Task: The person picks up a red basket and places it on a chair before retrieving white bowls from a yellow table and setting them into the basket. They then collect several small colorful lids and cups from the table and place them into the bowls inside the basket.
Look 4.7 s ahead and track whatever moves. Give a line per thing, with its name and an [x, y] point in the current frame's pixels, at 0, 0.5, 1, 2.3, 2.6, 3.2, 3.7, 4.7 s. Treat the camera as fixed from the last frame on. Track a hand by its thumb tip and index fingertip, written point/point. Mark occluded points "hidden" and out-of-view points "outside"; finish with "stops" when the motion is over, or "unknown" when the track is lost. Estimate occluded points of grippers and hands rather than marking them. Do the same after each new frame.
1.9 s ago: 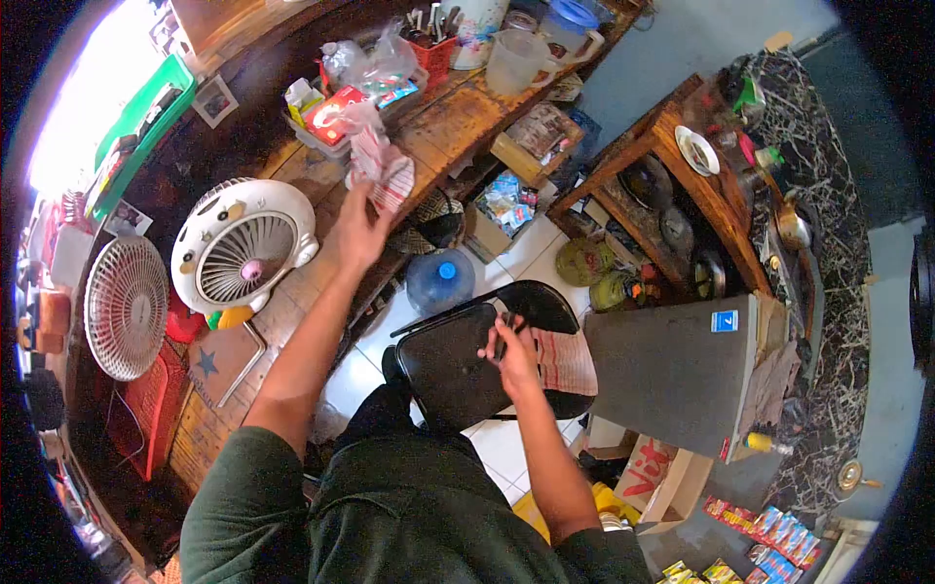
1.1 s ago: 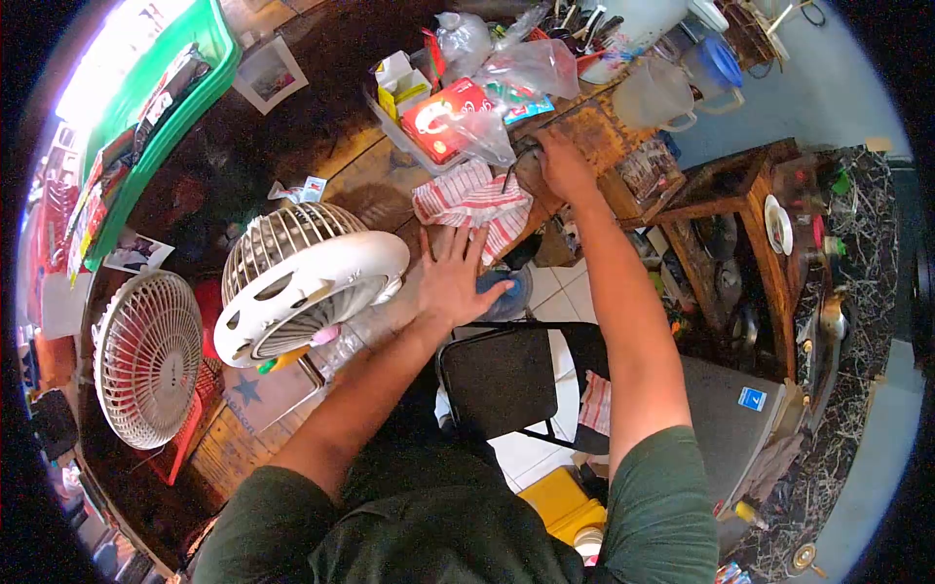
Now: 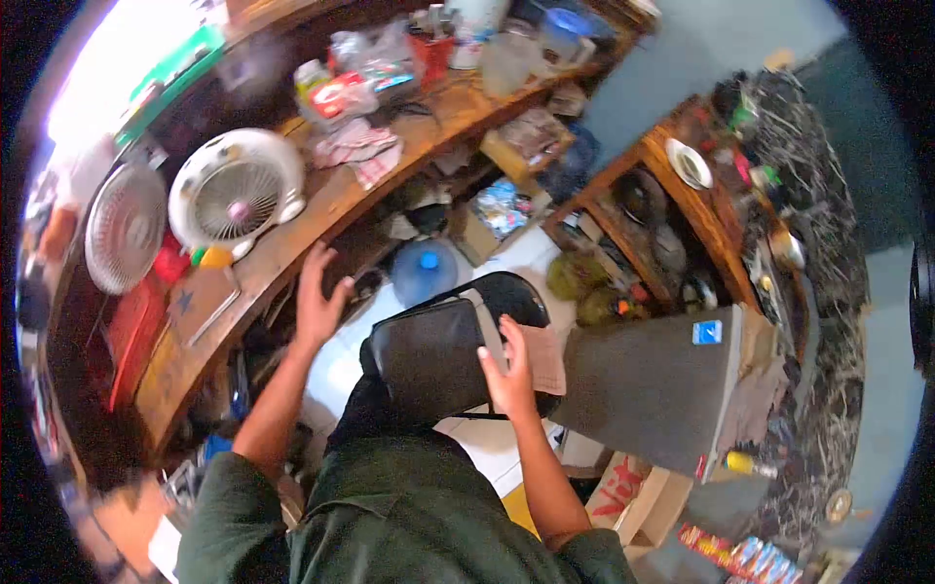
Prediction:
red plastic basket: [134, 336] [134, 336] [134, 336] [105, 388] [113, 417] [121, 455] [238, 485] [430, 393]
left hand: [348, 282]/[332, 252] [253, 398]/[236, 382] [155, 403]/[160, 393] [105, 409]/[114, 412] [112, 435]/[119, 434] [131, 499]/[134, 479] [265, 573]/[272, 548] [348, 391]/[341, 385]
right hand: [484, 350]/[503, 321] [336, 380]/[335, 346] [225, 422]/[221, 391] [198, 394]/[201, 377] [143, 341]/[154, 363] [164, 415]/[176, 432] [394, 505]/[386, 504] [472, 449]/[467, 446]

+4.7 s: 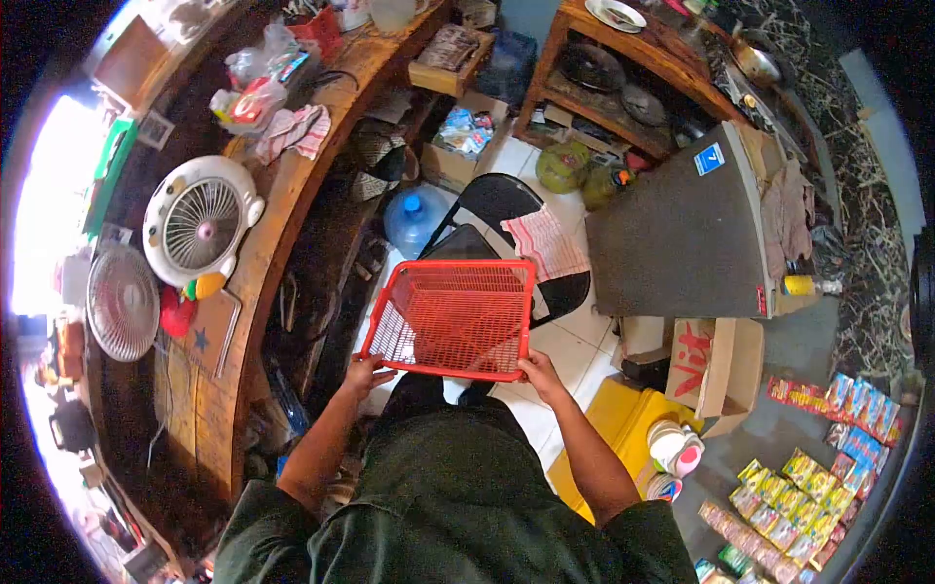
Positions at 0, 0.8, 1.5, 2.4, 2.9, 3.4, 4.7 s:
red plastic basket: [453, 318] [446, 294] [452, 304] [450, 301] [453, 289] stops
left hand: [379, 353]/[372, 352] [389, 327]/[393, 326] [402, 325]/[401, 319] [410, 318]/[415, 316] [543, 412]/[544, 407] [571, 428]/[570, 420] [666, 445]/[662, 432]
right hand: [516, 359]/[510, 358] [503, 426]/[516, 419] [504, 418]/[514, 414] [518, 451]/[524, 445] [576, 526]/[581, 522] [564, 526]/[568, 523] [655, 484]/[654, 480]

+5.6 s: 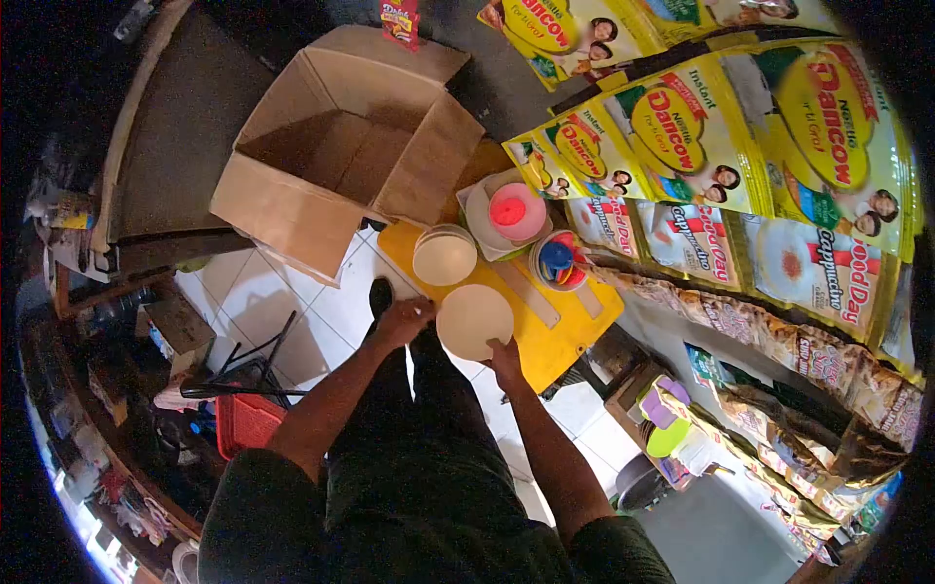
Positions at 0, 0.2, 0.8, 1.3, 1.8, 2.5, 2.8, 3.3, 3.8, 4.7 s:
white bowl: [475, 323] [487, 330] [501, 343] [491, 324] [388, 334] [277, 354] [270, 330] [231, 412] [222, 466] [229, 420]
white bowl: [444, 257] [443, 256] [439, 272] [362, 321] [244, 396] [216, 481] [224, 482] [264, 537] [283, 581] [241, 483]
left hand: [425, 317]/[431, 306] [428, 265]/[411, 257] [413, 280]/[400, 269] [330, 351]/[324, 306] [215, 431]/[227, 394] [215, 516]/[210, 484] [227, 520]/[222, 489] [278, 567]/[271, 545] outside [243, 505]/[244, 500]
right hand: [485, 339]/[491, 321] [500, 346]/[505, 331] [519, 360]/[521, 346] [523, 347]/[511, 325] [390, 400]/[378, 361] [241, 453]/[236, 411] [223, 423]/[222, 386] [202, 493]/[204, 470] [210, 536]/[211, 518] [198, 447]/[208, 439]

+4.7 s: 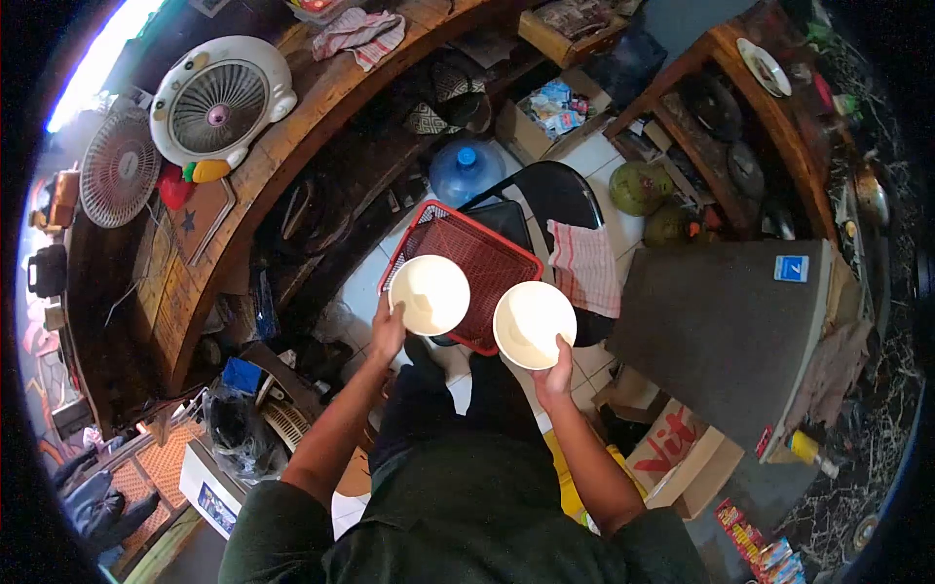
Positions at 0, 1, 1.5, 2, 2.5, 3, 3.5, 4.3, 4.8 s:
white bowl: [535, 324] [467, 270] [456, 256] [458, 250] stops
white bowl: [430, 295] [449, 245] [460, 232] [464, 241] hidden hidden hidden hidden hidden
left hand: [400, 301]/[398, 289] [432, 254]/[428, 246] [454, 280]/[460, 223] [452, 271]/[469, 225] [457, 271]/[474, 225] [459, 273]/[472, 225] [457, 273]/[473, 227] [457, 250]/[438, 226] [450, 253]/[435, 224]
right hand: [560, 335]/[545, 324] [484, 276]/[485, 280] [465, 264]/[469, 266] [464, 261]/[470, 261] [464, 268]/[474, 266] [461, 270]/[472, 266] [462, 270]/[472, 268] [464, 263]/[476, 258] [463, 268]/[476, 266]

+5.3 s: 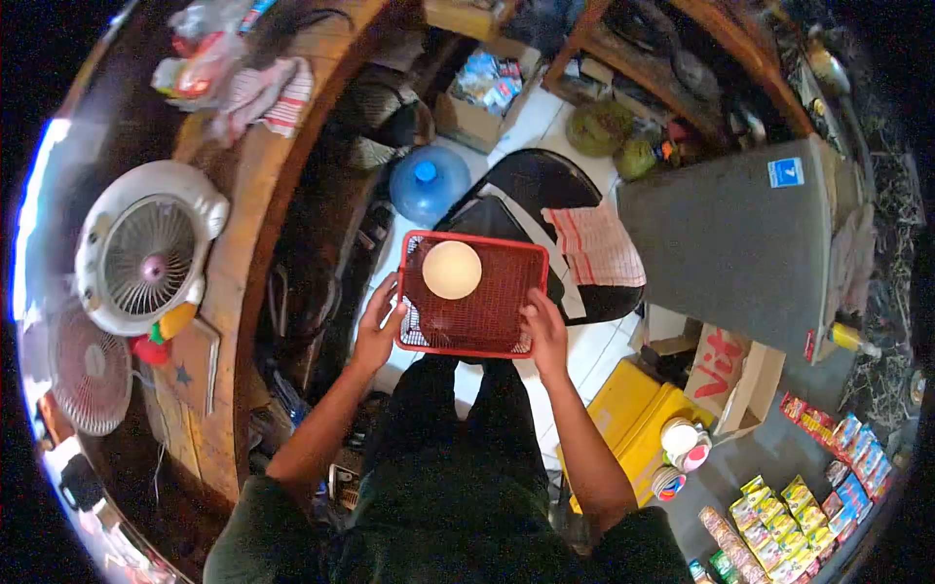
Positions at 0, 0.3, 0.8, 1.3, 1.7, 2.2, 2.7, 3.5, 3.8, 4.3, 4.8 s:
white bowl: [679, 438] [679, 438] [679, 438] [679, 438] [679, 438] [679, 438] [679, 438] [672, 430] [672, 430] [667, 464] [648, 455]
white bowl: hidden hidden hidden hidden hidden hidden hidden hidden hidden [698, 446] [667, 426]
left hand: [404, 305]/[391, 274] [399, 279]/[396, 234] [438, 338]/[472, 287] [712, 472]/[709, 459] [726, 515]/[720, 509] [742, 477]/[738, 475] [739, 459]/[738, 456] [679, 481]/[676, 472] [681, 482]/[679, 474] [676, 471]/[673, 456] [650, 462]/[651, 448]
right hand: [531, 307]/[534, 291] [582, 330]/[582, 299] [677, 432]/[676, 388] [711, 512]/[716, 495] [667, 555]/[669, 545] [701, 524]/[702, 515] [700, 472]/[698, 467] [678, 447]/[684, 444] [677, 449]/[678, 446] [674, 475]/[673, 469] [661, 435]/[663, 437]

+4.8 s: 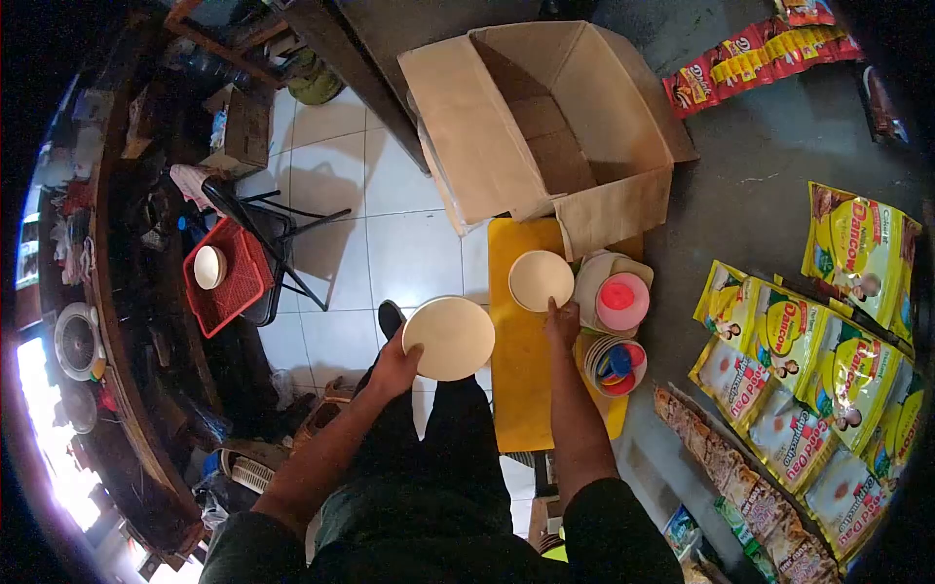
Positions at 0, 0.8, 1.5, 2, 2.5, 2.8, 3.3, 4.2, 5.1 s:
white bowl: [449, 337] [349, 318] [154, 340] [139, 330] [134, 333] [140, 331] [172, 301] [212, 268] [205, 264]
white bowl: [541, 280] [485, 299] [159, 245] [131, 231] [105, 181] [139, 214] [176, 235] [197, 237] [194, 238]
left hand: [419, 346]/[418, 324] [315, 355]/[313, 324] [133, 381]/[143, 359] [118, 364]/[132, 346] [113, 365]/[126, 348] [117, 354]/[132, 347] [155, 317]/[163, 315] [200, 279]/[194, 283] [210, 271]/[186, 252]
right hand: [549, 298]/[564, 300] [517, 328]/[524, 299] [154, 269]/[160, 219] [118, 235]/[131, 209] [90, 164]/[101, 161] [130, 196]/[144, 189] [168, 222]/[184, 214] [198, 222]/[211, 216] [196, 224]/[211, 216]

